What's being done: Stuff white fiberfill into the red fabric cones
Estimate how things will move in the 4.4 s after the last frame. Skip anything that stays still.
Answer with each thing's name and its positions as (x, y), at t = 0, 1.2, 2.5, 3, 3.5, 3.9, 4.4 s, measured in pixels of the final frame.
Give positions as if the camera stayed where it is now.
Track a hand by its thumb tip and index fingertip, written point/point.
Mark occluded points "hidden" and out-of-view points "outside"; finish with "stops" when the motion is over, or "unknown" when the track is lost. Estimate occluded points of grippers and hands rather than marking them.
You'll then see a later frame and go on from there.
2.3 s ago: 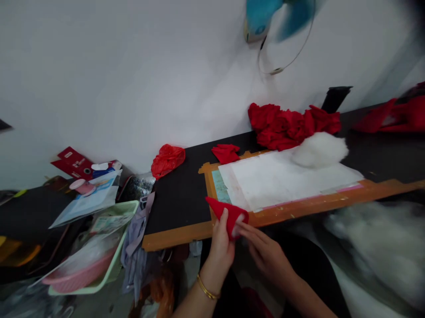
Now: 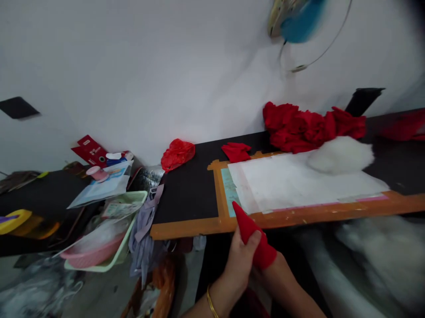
red fabric cone: (254, 237) (236, 232) (242, 242) (243, 238) (239, 234) (234, 232) (242, 237)
left hand: (256, 229)/(251, 220) (225, 218)/(233, 218) (235, 221)/(242, 219) (238, 224)/(242, 222) (236, 222)/(240, 220) (225, 215)/(235, 215) (235, 226)/(244, 225)
right hand: (251, 256)/(241, 244) (252, 263)/(237, 242) (249, 266)/(241, 265) (243, 251)/(235, 237) (248, 256)/(238, 251) (263, 255)/(256, 249) (251, 263)/(242, 255)

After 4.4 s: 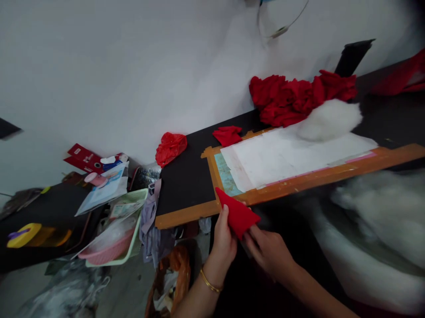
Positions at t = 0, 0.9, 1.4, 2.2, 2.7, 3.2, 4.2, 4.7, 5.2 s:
red fabric cone: (237, 214) (240, 220) (232, 215) (228, 211) (229, 208) (226, 207) (225, 208) (255, 206) (240, 210)
left hand: (228, 205)/(238, 203) (237, 212)/(238, 206) (236, 213)/(231, 206) (218, 203)/(223, 200) (220, 202)/(231, 201) (225, 204)/(232, 202) (228, 207)/(228, 203) (248, 224)/(239, 204) (237, 207)/(234, 201)
right hand: (247, 235)/(240, 230) (252, 222)/(241, 208) (251, 216)/(248, 203) (260, 230)/(253, 228) (239, 229)/(231, 223) (238, 220)/(226, 208) (245, 232)/(231, 225) (255, 202)/(252, 199) (252, 205)/(244, 203)

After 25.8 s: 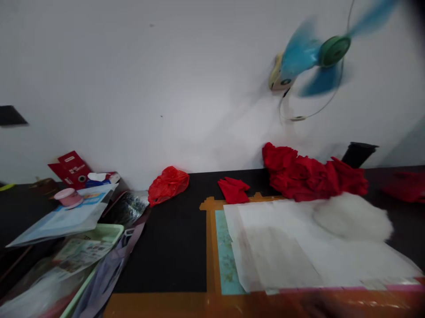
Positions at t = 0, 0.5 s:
right hand: (295, 287)/(290, 287) (237, 188)/(230, 188)

